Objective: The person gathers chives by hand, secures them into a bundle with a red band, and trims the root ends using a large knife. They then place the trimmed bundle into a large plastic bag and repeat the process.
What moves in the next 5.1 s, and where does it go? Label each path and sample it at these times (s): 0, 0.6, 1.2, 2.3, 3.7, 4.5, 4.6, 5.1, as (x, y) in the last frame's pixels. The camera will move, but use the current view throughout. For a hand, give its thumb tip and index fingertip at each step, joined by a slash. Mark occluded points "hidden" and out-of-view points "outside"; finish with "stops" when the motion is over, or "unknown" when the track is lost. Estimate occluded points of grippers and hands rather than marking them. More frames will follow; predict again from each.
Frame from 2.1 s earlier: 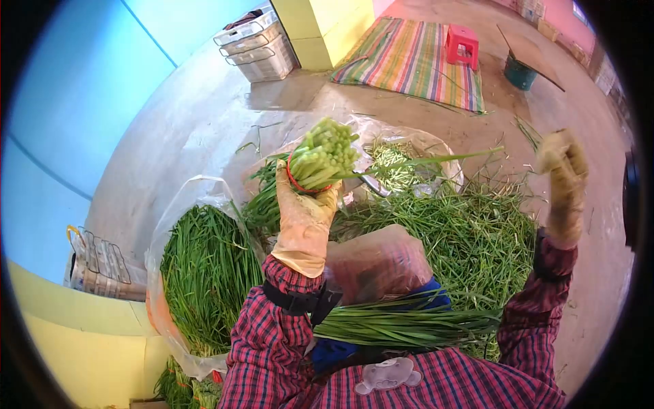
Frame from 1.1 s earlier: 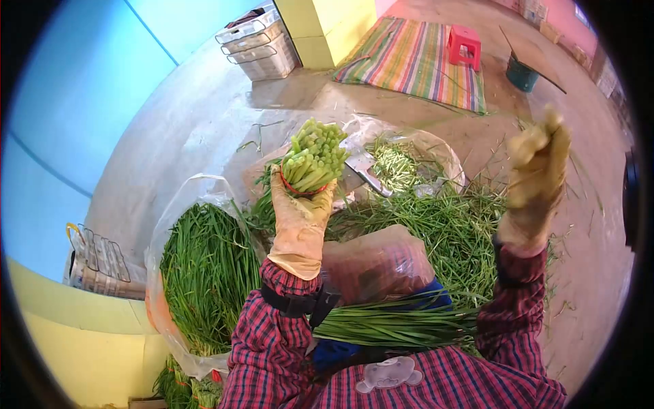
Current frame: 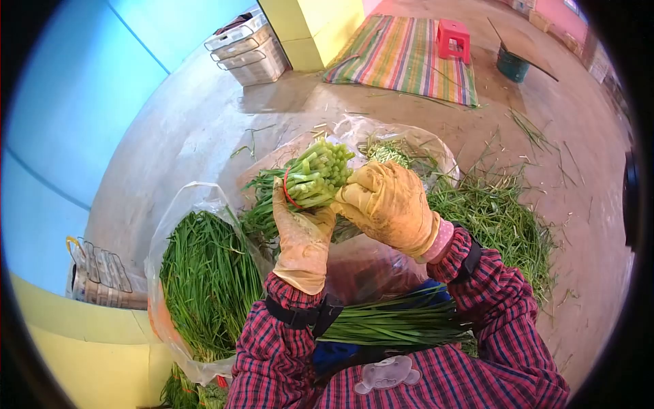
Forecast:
chive bundle with red band: (300, 184) (295, 179) (307, 178) (311, 180) (301, 181) (297, 168) (292, 164) (228, 147)
left hand: (275, 178)/(300, 163) (268, 175)/(283, 157) (275, 176)/(300, 160) (284, 173)/(305, 155) (284, 178)/(315, 167) (280, 184)/(317, 170) (291, 203)/(320, 179) (234, 220)/(241, 190)
right hand: (347, 207)/(354, 202) (561, 129)/(564, 118) (361, 195)/(348, 197) (594, 185)/(598, 175) (374, 203)/(382, 199) (480, 172)/(452, 178) (423, 184)/(391, 178) (264, 194)/(281, 142)

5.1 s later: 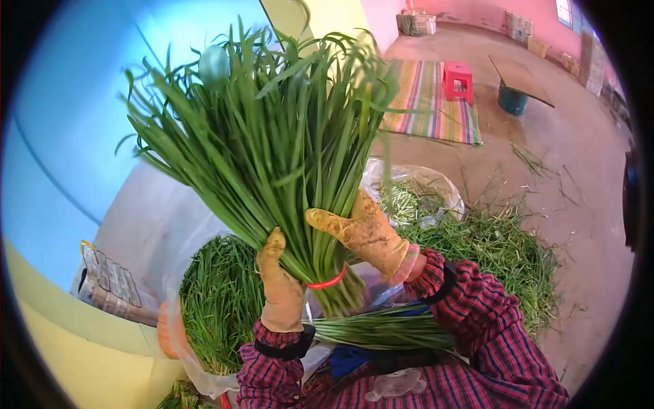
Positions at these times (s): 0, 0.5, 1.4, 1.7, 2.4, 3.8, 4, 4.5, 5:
chive bundle with red band: (281, 179) (274, 189) (267, 213) (270, 214) (283, 213) (312, 194) (276, 210) (286, 212) (291, 205)
left hand: (282, 234)/(284, 214) (278, 247)/(270, 232) (252, 263)/(249, 244) (253, 261)/(254, 242) (258, 250)/(264, 231) (264, 270)/(283, 249) (252, 245)/(267, 223) (247, 240)/(248, 225) (268, 251)/(274, 239)
right hand: (309, 214)/(320, 178) (312, 211)/(317, 188) (320, 235)/(328, 235) (341, 237)/(334, 249) (318, 264)/(310, 267) (350, 247)/(332, 211) (329, 258)/(313, 214) (347, 193)/(333, 193) (355, 198)/(338, 195)

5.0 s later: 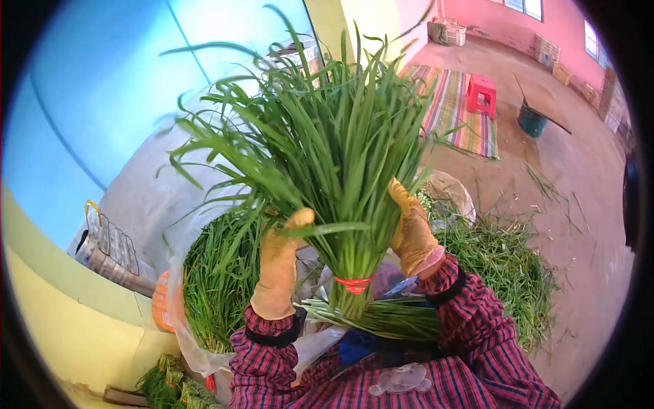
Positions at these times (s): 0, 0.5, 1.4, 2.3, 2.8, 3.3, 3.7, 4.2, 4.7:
chive bundle with red band: (329, 179) (313, 193) (363, 187) (329, 203) (283, 223) (199, 352) outside outside (167, 399)
left hand: (299, 222)/(305, 212) (283, 219)/(291, 210) (248, 252)/(287, 252) (320, 280)/(337, 283) (300, 315)/(303, 280) (190, 381)/(206, 345) outside (174, 406)/(180, 403) (284, 384)/(285, 386)
right hand: (392, 180)/(374, 177) (367, 184)/(356, 183) (396, 208)/(369, 217) (359, 266)/(350, 248) (319, 312)/(305, 271) (302, 293)/(294, 273) (346, 260)/(339, 252) (358, 243)/(351, 244) (365, 244)/(360, 242)

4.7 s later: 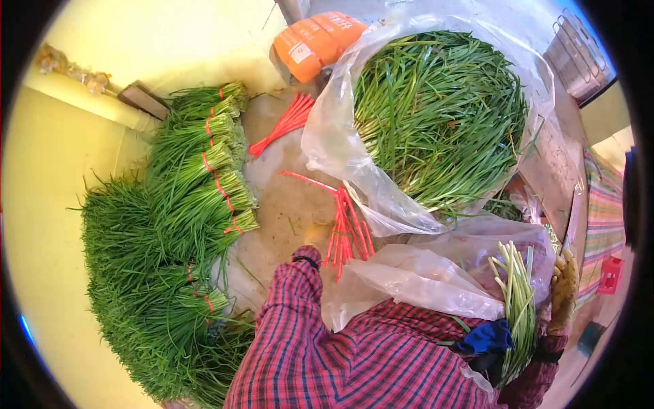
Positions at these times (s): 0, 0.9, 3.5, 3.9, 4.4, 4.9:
small loose bunch of cleaned chives: (518, 307) (518, 307) (484, 360) (525, 315) (563, 297) (567, 295)
left hand: (334, 224)/(329, 223) (341, 227)/(337, 230) (547, 178)/(550, 164) (581, 213)/(580, 201) (567, 266)/(565, 256) (586, 286)/(583, 279)
right hand: (573, 266)/(562, 250) (569, 267)/(563, 254) (527, 322)/(538, 318) (536, 325)/(545, 310) (560, 324)/(563, 305) (568, 310)/(576, 304)

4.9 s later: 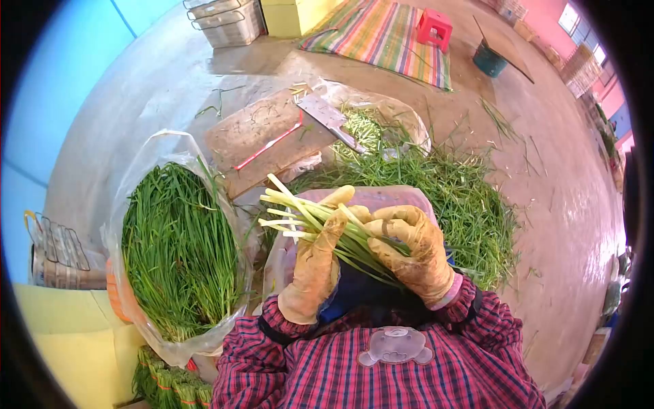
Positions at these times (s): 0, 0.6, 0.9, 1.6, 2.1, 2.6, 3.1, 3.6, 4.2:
small loose bunch of cleaned chives: (353, 237) (338, 238) (367, 205) (352, 218) (359, 235) (349, 176) (411, 131) (393, 128) (329, 122)
left hand: (339, 215)/(345, 193) (312, 207)/(327, 196) (338, 237)/(345, 197) (337, 191)/(344, 163) (349, 214)/(356, 186) (311, 133)/(309, 112) (346, 82)/(337, 71) (367, 218)/(344, 176) (285, 342)/(286, 326)
right hand: (373, 246)/(371, 227) (350, 277)/(355, 210) (383, 251)/(381, 212) (353, 227)/(360, 195) (345, 214)/(340, 188) (388, 221)/(394, 167) (484, 181)/(512, 133) (404, 162)/(402, 141) (339, 145)/(338, 134)

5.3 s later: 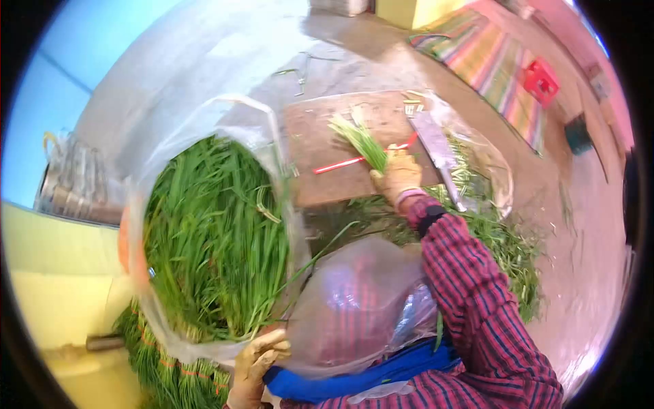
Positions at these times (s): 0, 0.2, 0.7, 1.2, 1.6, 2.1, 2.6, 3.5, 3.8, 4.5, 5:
small loose bunch of cleaned chives: (370, 149) (372, 152) (380, 178) stops
handful of untrimmed chives: hidden hidden hidden hidden (242, 300) (239, 302) (235, 307) (187, 303) (177, 298) (184, 293) (192, 299)
left hand: (270, 350)/(278, 333) (264, 359)/(272, 338) (221, 355)/(192, 347) (248, 370)/(248, 360) (246, 370)/(245, 362) (246, 372)/(244, 364) (244, 372)/(242, 363) (202, 313)/(177, 285) (181, 308)/(164, 285) (189, 304)/(176, 290) (194, 299)/(182, 291)
right hand: (375, 173)/(396, 144) (372, 176)/(397, 143) (241, 282)/(225, 260) (243, 322)/(218, 318) (244, 321)/(239, 318) (250, 321)/(239, 319) (236, 314)/(234, 313) (193, 319)/(184, 299) (181, 313)/(170, 286) (188, 304)/(170, 285) (190, 307)/(177, 288)

